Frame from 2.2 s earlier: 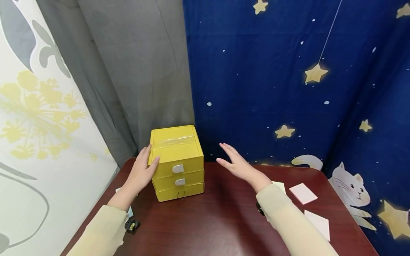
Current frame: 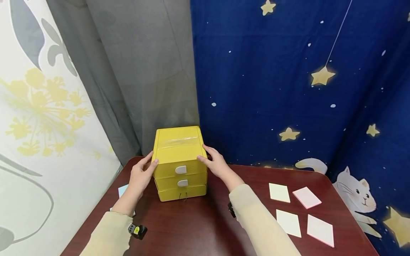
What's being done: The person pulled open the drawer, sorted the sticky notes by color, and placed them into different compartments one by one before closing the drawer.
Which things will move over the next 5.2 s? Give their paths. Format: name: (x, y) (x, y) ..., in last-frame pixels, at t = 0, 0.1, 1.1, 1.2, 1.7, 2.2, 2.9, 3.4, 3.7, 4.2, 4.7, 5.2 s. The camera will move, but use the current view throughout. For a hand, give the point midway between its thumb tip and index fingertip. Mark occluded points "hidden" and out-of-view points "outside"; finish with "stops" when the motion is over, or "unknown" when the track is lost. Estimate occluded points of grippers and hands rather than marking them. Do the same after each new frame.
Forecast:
yellow three-drawer organizer: (181, 163) (181, 163) (183, 166) (183, 166) (185, 168) (187, 169) (193, 168) (198, 168) (201, 168) (206, 168) (211, 168) (215, 168)
yellow drawer with white handle: (181, 169) (181, 169) (183, 173) (183, 174) (185, 176) (187, 177) (193, 176) (198, 176) (200, 176) (206, 176) (211, 176) (215, 176)
left hand: (151, 155) (151, 156) (153, 160) (153, 160) (155, 162) (158, 162) (164, 160) (170, 160) (173, 160) (179, 159) (183, 159) (188, 159)
right hand: (196, 150) (196, 151) (200, 155) (200, 155) (202, 157) (206, 159) (211, 159) (217, 159) (221, 160) (225, 160) (230, 160) (235, 160)

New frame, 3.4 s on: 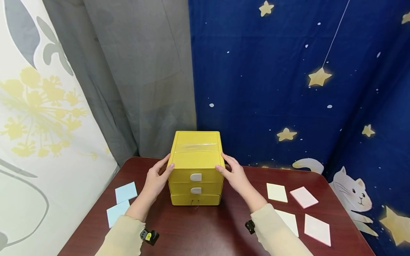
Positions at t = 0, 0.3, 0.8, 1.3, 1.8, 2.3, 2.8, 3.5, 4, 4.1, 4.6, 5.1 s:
yellow three-drawer organizer: (197, 168) (199, 168) (205, 168) (209, 168) (214, 168) (218, 168) (221, 167) (225, 167) stops
yellow drawer with white handle: (196, 176) (199, 176) (204, 176) (209, 176) (214, 176) (218, 176) (221, 176) (225, 175) stops
left hand: (168, 160) (171, 160) (177, 159) (182, 159) (187, 159) (191, 159) (194, 158) (199, 157) stops
right hand: (215, 159) (219, 160) (224, 160) (229, 160) (233, 160) (237, 160) (240, 160) (245, 160) stops

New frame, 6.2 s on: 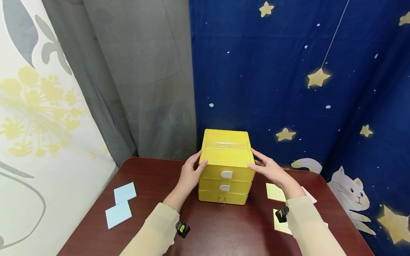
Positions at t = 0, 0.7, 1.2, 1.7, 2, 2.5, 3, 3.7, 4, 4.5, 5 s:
left hand: (200, 155) (215, 173) (224, 176) (226, 175) (226, 176) (226, 176) (225, 179) (225, 182) (226, 182) (226, 184) (226, 186)

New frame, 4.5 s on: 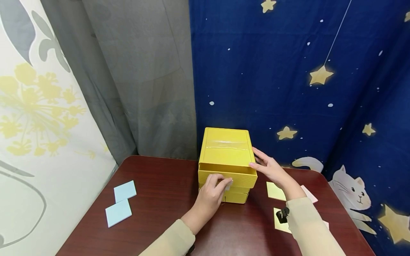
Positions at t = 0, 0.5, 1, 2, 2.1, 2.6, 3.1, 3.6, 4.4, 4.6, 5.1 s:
left hand: (226, 184) (227, 186) (228, 187) (227, 192) (228, 192) (228, 195) (227, 197) (226, 197) (180, 181) (168, 178) (152, 180)

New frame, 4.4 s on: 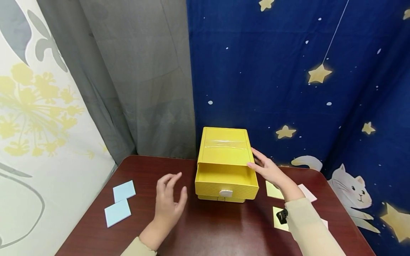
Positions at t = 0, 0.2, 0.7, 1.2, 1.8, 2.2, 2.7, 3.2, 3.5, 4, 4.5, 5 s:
blue sticky note pad: (118, 213) (118, 213) (118, 213) (118, 213) (118, 213) (118, 213) (122, 210) (121, 214) (120, 214) (124, 210) (131, 208) (138, 201)
left hand: (179, 181) (167, 178) (151, 180) (134, 189) (115, 199) (113, 206) (115, 211) (114, 211) (114, 211) (111, 204) (115, 203) (127, 201)

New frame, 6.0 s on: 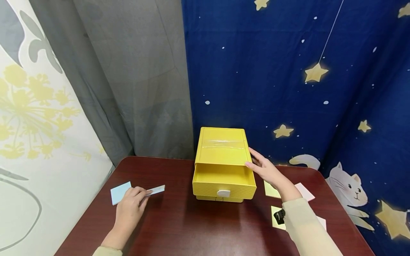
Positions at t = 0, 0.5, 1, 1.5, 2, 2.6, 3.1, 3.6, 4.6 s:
blue sticky note pad: (154, 191) (161, 186) (167, 182) (173, 177) (177, 173) (184, 173) (195, 176) (203, 172) (213, 171)
left hand: (144, 195) (151, 190) (157, 187) (162, 183) (165, 180) (173, 180) (183, 182) (193, 176) (202, 170)

